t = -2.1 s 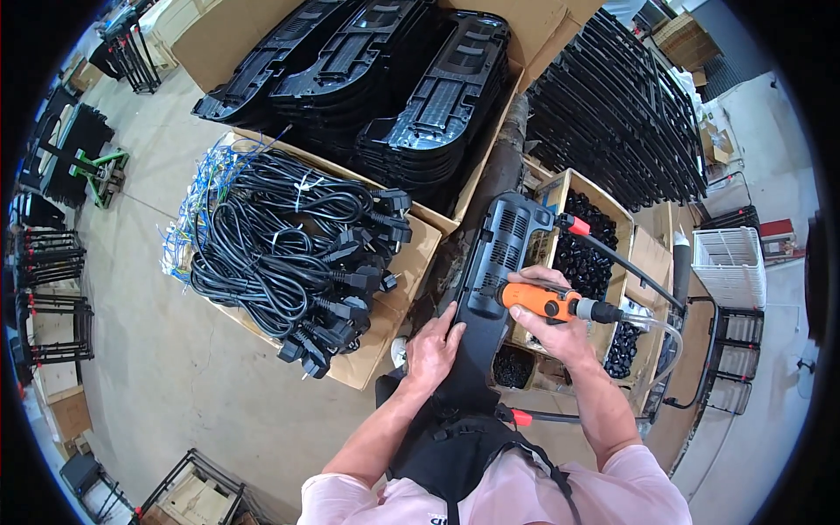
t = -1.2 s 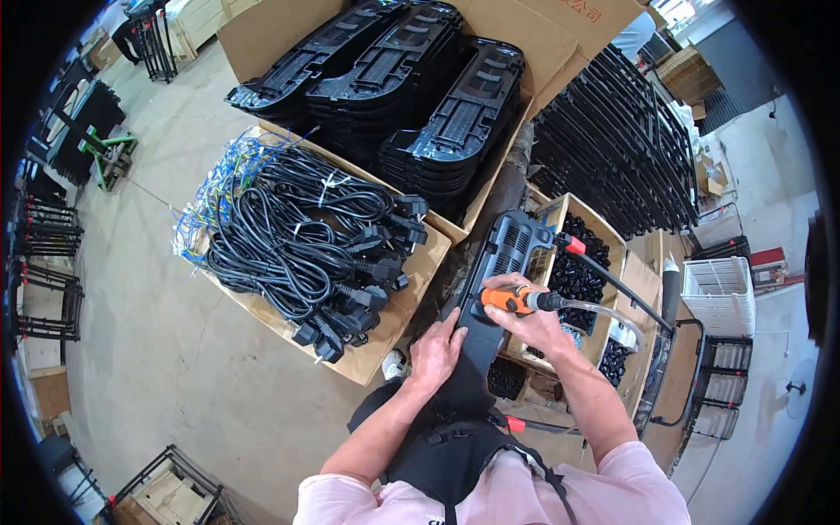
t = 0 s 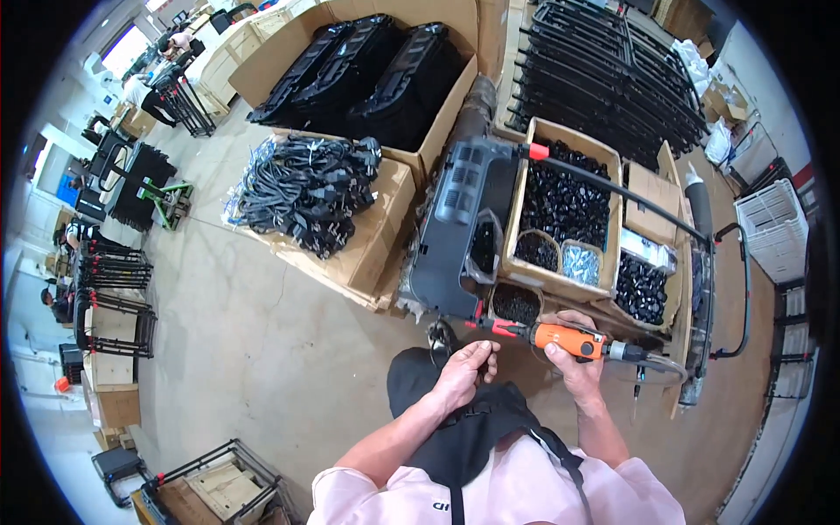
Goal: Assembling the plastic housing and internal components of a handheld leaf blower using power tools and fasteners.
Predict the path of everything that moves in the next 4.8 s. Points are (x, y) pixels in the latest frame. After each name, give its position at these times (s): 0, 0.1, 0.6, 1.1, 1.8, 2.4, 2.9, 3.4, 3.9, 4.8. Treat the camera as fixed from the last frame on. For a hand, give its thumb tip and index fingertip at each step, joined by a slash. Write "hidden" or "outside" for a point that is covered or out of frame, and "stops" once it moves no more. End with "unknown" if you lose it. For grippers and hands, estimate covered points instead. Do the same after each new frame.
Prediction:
orange pneumatic screwdriver: (572, 341) (569, 351) (551, 364) (533, 355) (510, 323) (503, 320) (523, 325) (522, 326) (516, 320) (461, 314)
left hand: (485, 342)/(495, 346) (484, 354)/(493, 355) (463, 341)/(474, 348) (466, 332)/(478, 338) (471, 341)/(483, 344) (466, 336)/(475, 338) (452, 323)/(465, 329) (455, 322)/(467, 327) (444, 323)/(461, 321) (449, 333)/(459, 335)
right hand: (548, 346)/(563, 312) (547, 359)/(560, 326) (525, 373)/(538, 339) (507, 366)/(517, 332) (487, 331)/(493, 302) (481, 331)/(483, 309) (492, 338)/(500, 302) (495, 338)/(504, 304) (487, 330)/(498, 297) (446, 325)/(441, 301)

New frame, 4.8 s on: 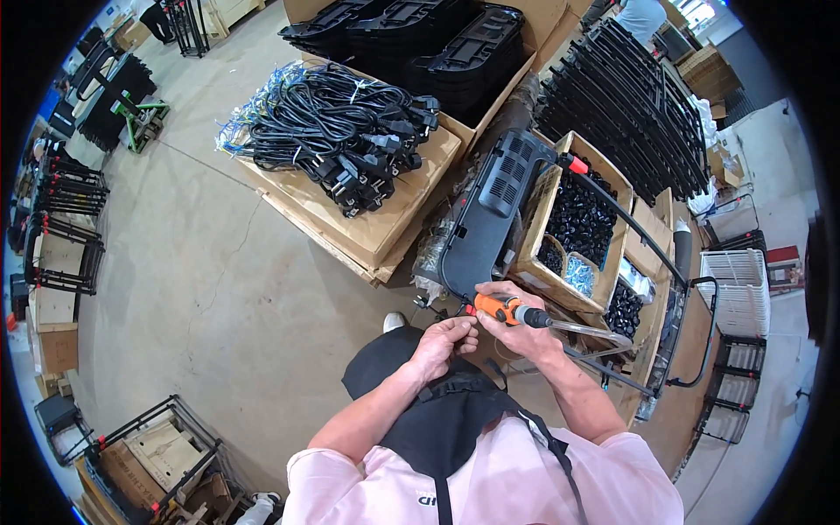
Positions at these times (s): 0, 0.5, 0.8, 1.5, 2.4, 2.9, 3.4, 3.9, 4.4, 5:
orange pneumatic screwdriver: (503, 308) (503, 304) (518, 308) (533, 280) (497, 247) (488, 246) (542, 250) (599, 246) (632, 188) (591, 146)
left hand: (465, 321)/(474, 324) (454, 309)/(465, 319) (453, 300)/(464, 307) (456, 269)/(469, 271) (460, 284)/(472, 288) (456, 291)/(464, 296) (452, 271)/(459, 280) (506, 228)/(513, 238) (551, 221)/(557, 227) (543, 205)/(545, 209)
right hand: (484, 316)/(484, 291) (482, 314)/(483, 288) (491, 314)/(499, 281) (505, 290)/(517, 255) (473, 256)/(481, 228) (465, 256)/(469, 233) (513, 257)/(526, 223) (577, 249)/(583, 222) (616, 186)/(621, 169) (578, 147)/(580, 133)

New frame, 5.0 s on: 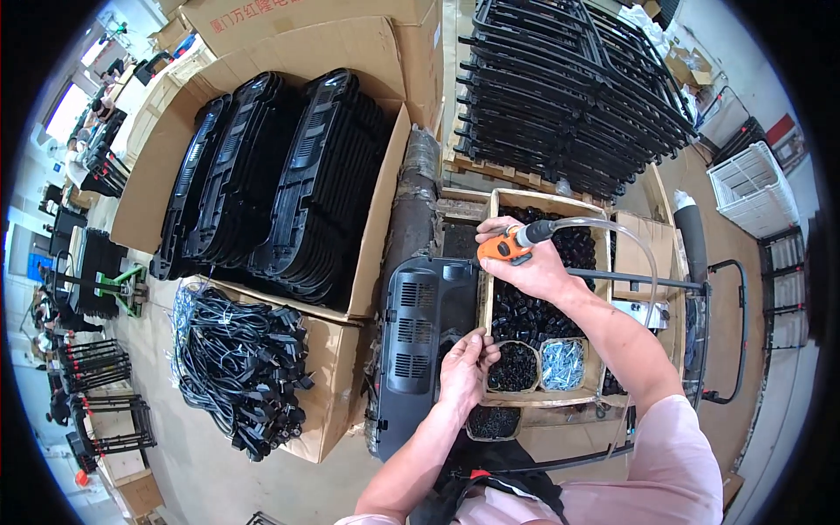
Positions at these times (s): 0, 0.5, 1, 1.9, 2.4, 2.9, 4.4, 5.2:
orange pneumatic screwdriver: (507, 245) (492, 240) (506, 252) (471, 229) (453, 226) (447, 230) (396, 274) (507, 337)
left hand: (476, 335)/(484, 330) (460, 290)/(475, 294) (449, 277)/(462, 276) (460, 296)/(476, 289) (458, 308)/(474, 302) (442, 304)/(454, 303) (463, 367)/(478, 362) (463, 407)/(480, 405)
right hand: (486, 263)/(484, 232) (479, 265)/(477, 244) (481, 275)/(478, 235) (450, 250)/(448, 214) (439, 250)/(437, 228) (435, 255)/(430, 230) (387, 296)/(384, 274) (466, 346)/(478, 299)

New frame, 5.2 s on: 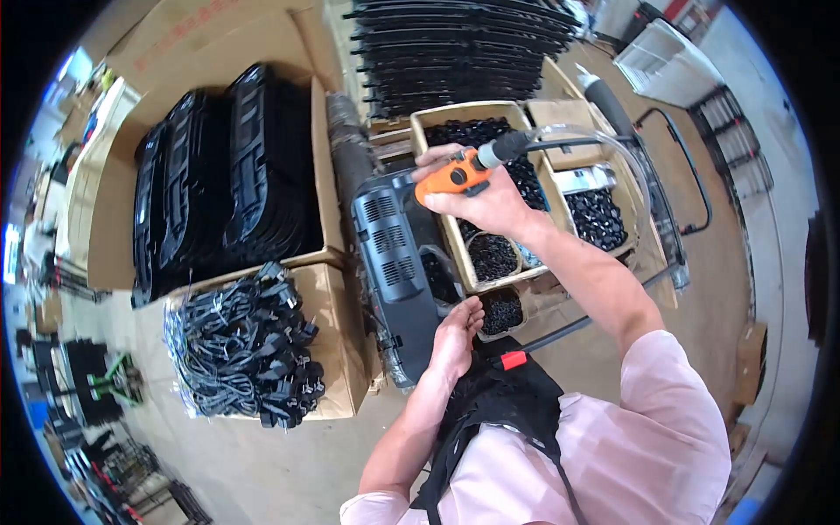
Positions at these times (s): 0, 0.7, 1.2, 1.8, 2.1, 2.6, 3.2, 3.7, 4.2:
orange pneumatic screwdriver: (457, 176) (578, 202) (541, 194) (530, 191) stops
handful of small black plastic parts and screws: hidden hidden hidden (477, 249) (487, 283) (491, 290) (473, 309) (452, 319) (436, 337)
left hand: (461, 304)/(475, 298) (485, 228)/(477, 218) (475, 218)/(469, 209) (466, 239)/(475, 234) (477, 273)/(487, 268) (487, 286)/(490, 281) (468, 306)/(475, 303) (443, 317)/(455, 315) (426, 335)/(438, 335)
right hand: (429, 202)/(423, 164) (557, 210)/(558, 191) (523, 205)/(525, 189) (522, 255)/(520, 243) (530, 249)/(526, 247) (525, 247)/(524, 245) (489, 299)/(484, 296) (479, 288)/(468, 292) (442, 340)/(432, 327)

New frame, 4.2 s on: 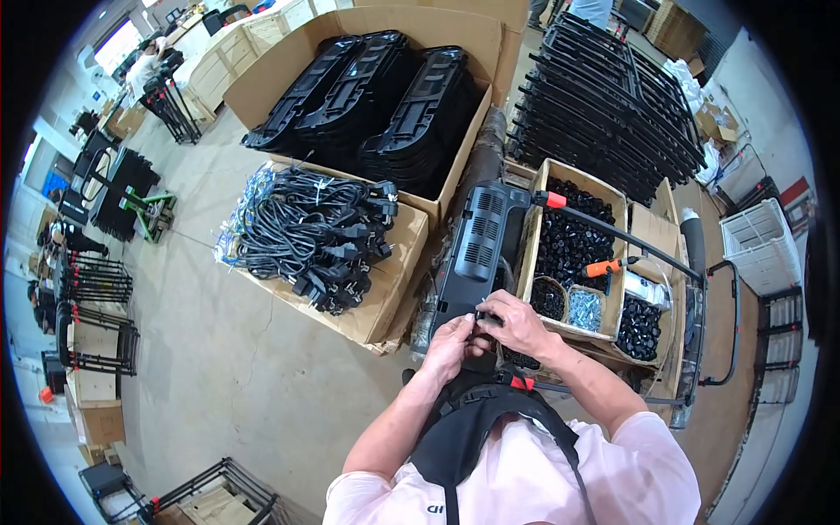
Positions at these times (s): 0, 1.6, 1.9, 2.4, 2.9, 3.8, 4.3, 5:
handful of small black plastic parts and screws: (476, 324) (487, 316) (491, 311) hidden hidden hidden hidden hidden
left hand: (470, 317)/(478, 324) (479, 312)/(489, 315) (484, 306)/(494, 309) (476, 284)/(491, 289) (476, 311)/(493, 316) (501, 311)/(512, 316) (539, 290)/(541, 297) (535, 282)/(530, 291)
right hand: (483, 326)/(482, 310) (494, 304)/(491, 301) (497, 299)/(496, 289) (491, 287)/(491, 275) (469, 218)/(469, 208) (544, 270)/(545, 269) (539, 309)/(540, 309) (537, 310)/(536, 311)

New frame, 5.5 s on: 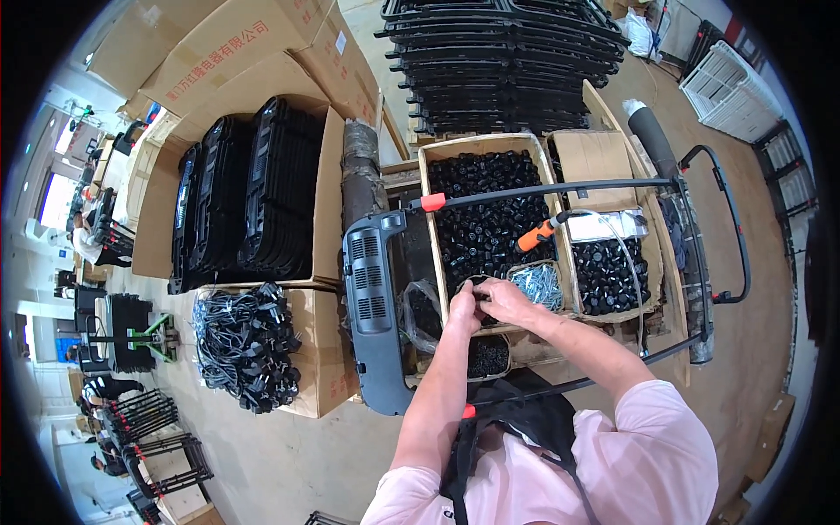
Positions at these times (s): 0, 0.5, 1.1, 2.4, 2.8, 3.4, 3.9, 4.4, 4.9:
orange pneumatic screwdriver: (537, 235) (536, 235) (517, 241) (371, 255) (343, 246) (323, 243) (327, 258) (341, 284) (343, 265)
handful of small black plastic parts and screws: hidden (482, 299) (471, 314) (422, 313) (411, 312) (395, 310) (383, 308) (375, 304) (402, 313)
left hand: (467, 281)/(482, 284) (476, 283)/(490, 287) (466, 297)/(475, 291) (406, 299)/(422, 292) (394, 302)/(408, 293) (383, 302)/(394, 301) (365, 296)/(377, 289) (356, 294)/(368, 286) (383, 299)/(399, 290)
right hand: (484, 302)/(477, 292) (528, 244)/(536, 238) (505, 250)/(513, 233) (370, 265)/(373, 231) (345, 257)/(346, 227) (332, 258)/(330, 237) (333, 270)/(330, 238) (350, 295)/(351, 258) (348, 275)/(349, 243)

